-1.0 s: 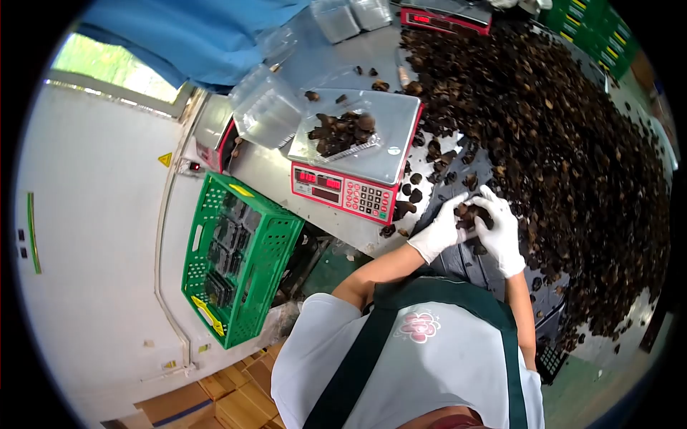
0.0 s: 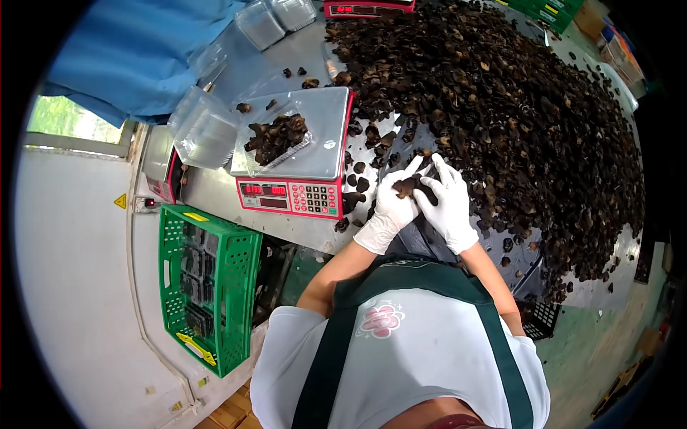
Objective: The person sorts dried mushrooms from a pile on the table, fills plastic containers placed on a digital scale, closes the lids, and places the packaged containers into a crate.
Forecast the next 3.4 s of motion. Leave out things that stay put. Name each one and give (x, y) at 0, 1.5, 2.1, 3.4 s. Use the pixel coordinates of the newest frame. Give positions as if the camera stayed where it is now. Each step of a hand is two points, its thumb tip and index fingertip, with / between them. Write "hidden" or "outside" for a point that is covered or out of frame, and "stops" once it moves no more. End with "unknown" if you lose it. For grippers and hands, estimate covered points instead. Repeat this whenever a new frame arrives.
dark dried mushroom piece: hidden hidden (439, 215) (388, 174)
left hand: (400, 170)/(421, 155) (393, 145)/(391, 125) (412, 196)/(414, 188) (223, 127)/(222, 121)
right hand: (420, 192)/(426, 179) (548, 307)/(555, 312) (447, 225)/(450, 209) (387, 178)/(390, 163)

